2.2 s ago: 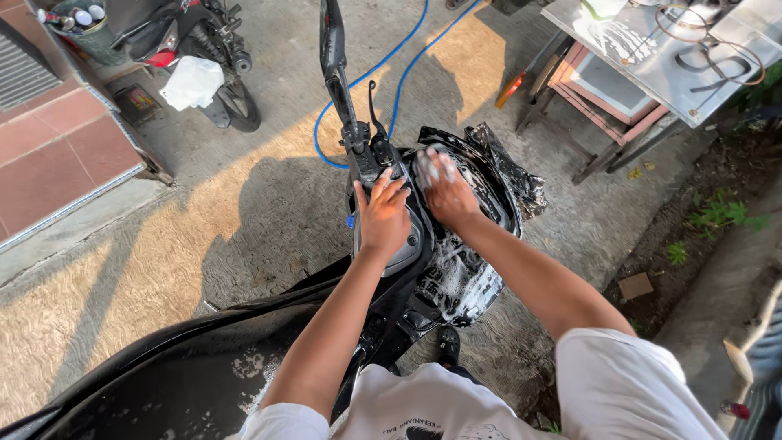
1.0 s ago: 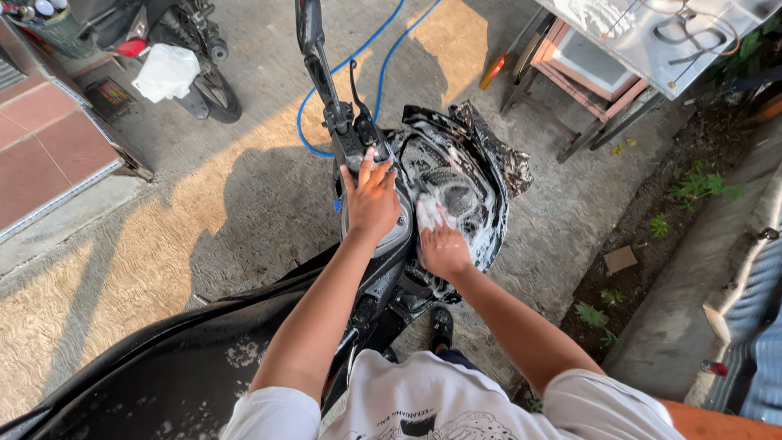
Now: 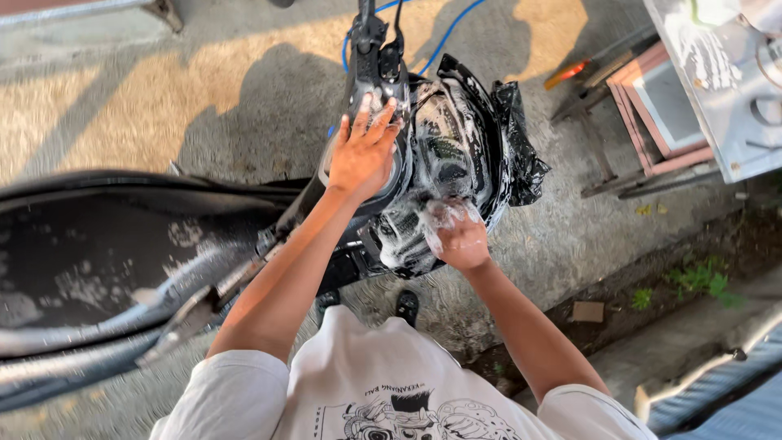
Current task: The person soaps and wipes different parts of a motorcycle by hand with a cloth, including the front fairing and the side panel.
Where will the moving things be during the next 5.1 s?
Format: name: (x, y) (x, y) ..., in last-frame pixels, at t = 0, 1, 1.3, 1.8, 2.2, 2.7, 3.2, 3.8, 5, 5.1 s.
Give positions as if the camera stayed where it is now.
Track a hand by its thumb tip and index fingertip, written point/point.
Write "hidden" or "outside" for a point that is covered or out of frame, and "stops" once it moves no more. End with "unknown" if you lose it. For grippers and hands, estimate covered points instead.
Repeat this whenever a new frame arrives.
soapy greenish cloth: (445, 220) (399, 211) (379, 213) (350, 214) (368, 235) (387, 228) (388, 220) (385, 215) (387, 222) (385, 222)
left hand: (389, 146)/(397, 125) (395, 246)/(386, 224) (366, 230)/(362, 215) (341, 233)/(344, 223) (360, 244)/(350, 241) (373, 237)/(368, 220) (367, 225)/(352, 220) (371, 227)/(363, 214) (374, 238)/(367, 226) (372, 244)/(368, 239)
right hand: (430, 228)/(420, 211) (405, 223)/(401, 215) (394, 242)/(377, 224) (358, 242)/(339, 228) (406, 259)/(380, 250) (400, 231)/(382, 225) (410, 222)/(390, 195) (404, 223)/(386, 204) (409, 225)/(390, 191) (410, 226)/(390, 193)

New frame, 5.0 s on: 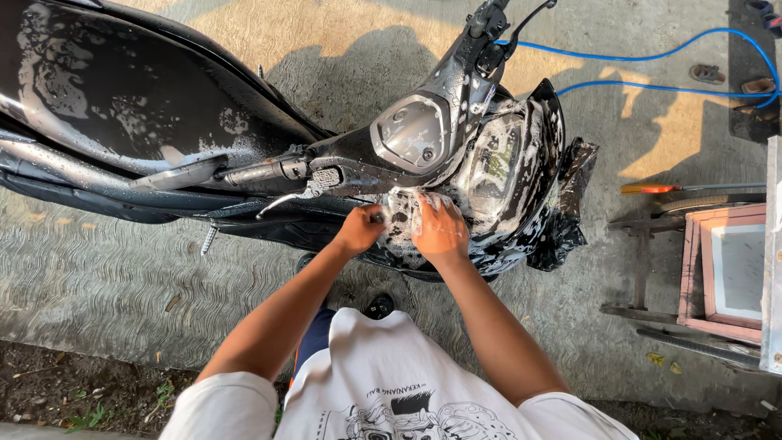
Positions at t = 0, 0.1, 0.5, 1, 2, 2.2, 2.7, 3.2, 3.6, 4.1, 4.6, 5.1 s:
soapy greenish cloth: (403, 218) (401, 217) (388, 219) (390, 218) (410, 212) (418, 215) (394, 210) (449, 280) (517, 295) (503, 293) (507, 290) (508, 279)
left hand: (383, 225)/(384, 212) (379, 229)/(378, 224) (362, 235)/(361, 224) (369, 223)/(368, 209) (412, 239)/(418, 211) (399, 223)/(398, 191) (379, 206)/(386, 209) (426, 290)/(440, 267) (429, 281)/(459, 256) (460, 283)/(494, 269) (441, 278)/(477, 262) (441, 279)/(482, 263)
right hand: (419, 232)/(420, 191) (419, 233)/(419, 193) (426, 231)/(420, 201) (421, 237)/(417, 205) (425, 225)/(424, 203) (421, 240)/(418, 203) (383, 237)/(383, 210) (430, 268)/(466, 262) (519, 295)/(533, 299) (501, 286)/(519, 281) (511, 289)/(518, 277) (521, 276)/(513, 262)

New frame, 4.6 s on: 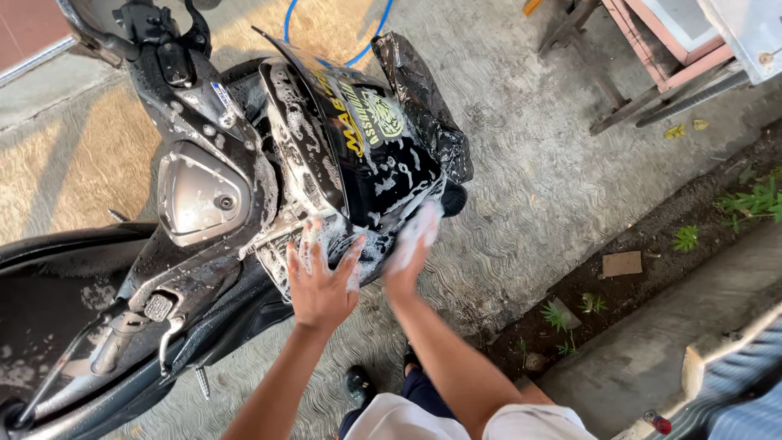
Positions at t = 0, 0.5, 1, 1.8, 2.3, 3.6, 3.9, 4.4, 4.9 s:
soapy greenish cloth: (415, 232) (442, 202) (434, 215) (442, 224) (433, 228) (403, 264) (414, 254) (406, 256) (414, 205)
left hand: (350, 279)/(361, 237) (346, 282)/(361, 238) (349, 277)/(358, 238) (370, 281)/(370, 242) (370, 269)/(362, 239) (351, 279)/(354, 245) (342, 293)/(345, 258) (316, 313)/(322, 286) (306, 320)/(304, 289)
right hand: (413, 231)/(419, 208) (448, 190)/(433, 183) (432, 208)/(437, 195) (445, 209)/(433, 201) (441, 215)/(425, 208) (399, 268)/(399, 246) (407, 252)/(413, 234) (412, 247)/(421, 233) (405, 213)/(430, 198)

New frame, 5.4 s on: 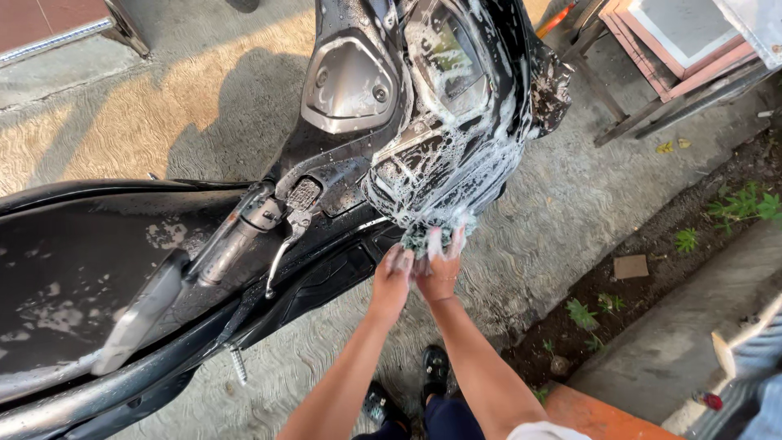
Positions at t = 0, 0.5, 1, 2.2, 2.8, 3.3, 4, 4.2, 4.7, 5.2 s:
soapy greenish cloth: (436, 235) (437, 243) (438, 247) (475, 228) (466, 218) (457, 247) (418, 248) (435, 242) (447, 216) (440, 232)
left hand: (408, 253)/(406, 243) (410, 251)/(410, 246) (411, 258)/(411, 248) (424, 278)/(437, 265) (421, 273)/(437, 257) (406, 279)/(418, 258) (389, 268)/(390, 242) (404, 276)/(408, 253) (424, 265)/(419, 240) (421, 265)/(417, 243)
right hand: (414, 248)/(437, 229) (428, 254)/(449, 231) (418, 251)/(435, 237) (476, 227)/(496, 217) (465, 214)/(473, 208) (451, 246)/(463, 236) (398, 247)/(408, 247) (415, 234)/(426, 237) (453, 212)/(447, 205) (449, 223)/(439, 212)

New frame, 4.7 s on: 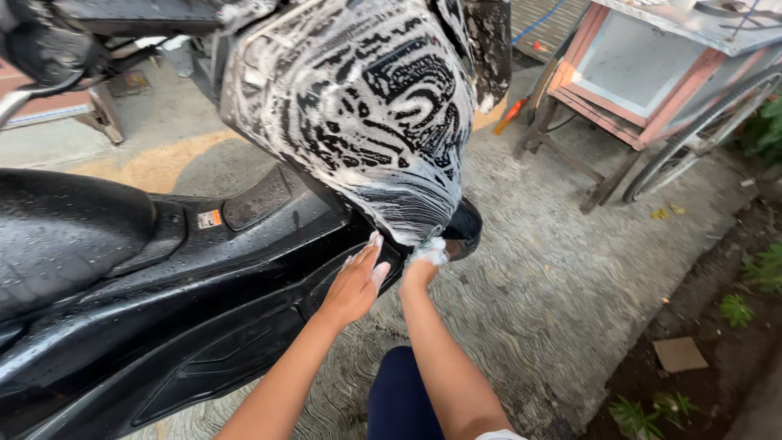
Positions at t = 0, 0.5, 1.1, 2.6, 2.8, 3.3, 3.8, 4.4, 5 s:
soapy greenish cloth: (429, 253) (422, 273) (419, 276) (398, 256) (385, 241) (405, 250) (412, 284) (442, 270) (443, 253)
left hand: (384, 267)/(378, 238) (391, 296)/(386, 270) (381, 293)/(386, 276) (386, 276)/(383, 246) (368, 261)/(367, 233) (387, 276)/(386, 247) (388, 303)/(397, 286) (372, 306)/(370, 280) (373, 304)/(355, 273)
right hand: (435, 245)/(427, 242) (431, 258)/(418, 247) (416, 263)/(413, 253) (393, 261)/(399, 249) (387, 250)/(387, 242) (402, 258)/(400, 251) (412, 278)/(425, 269) (453, 257)/(457, 247) (454, 239)/(448, 228)

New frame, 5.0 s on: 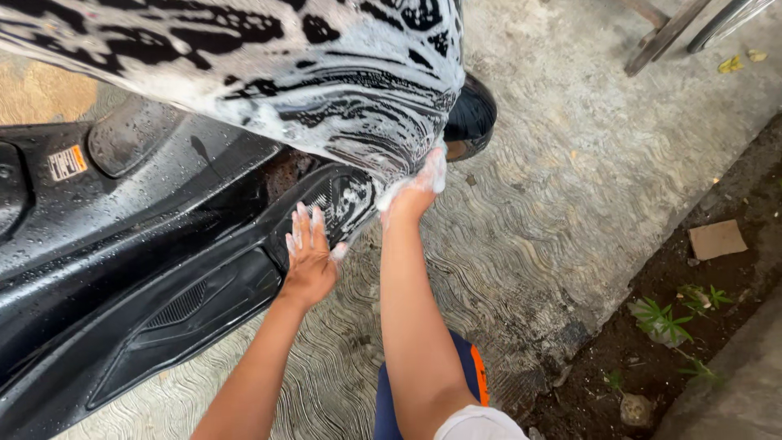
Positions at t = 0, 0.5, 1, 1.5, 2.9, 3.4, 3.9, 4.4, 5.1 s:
soapy greenish cloth: (425, 175) (379, 230) (362, 249) (341, 266) (373, 241) (342, 258) (362, 250) (407, 201) (413, 198)
left hand: (342, 247)/(313, 210) (340, 242)/(305, 211) (336, 246)/(300, 215) (336, 246)/(299, 214) (285, 284)/(296, 271) (269, 274)/(295, 274) (283, 281)/(301, 276) (294, 280)/(301, 271) (290, 277)/(294, 268)
right hand: (439, 154)/(432, 137) (379, 217)/(381, 209) (361, 231)/(356, 222) (341, 245)/(323, 237) (379, 225)/(357, 205) (348, 236)/(330, 221) (347, 233)/(329, 219) (404, 178)/(400, 158) (383, 186)/(408, 175)

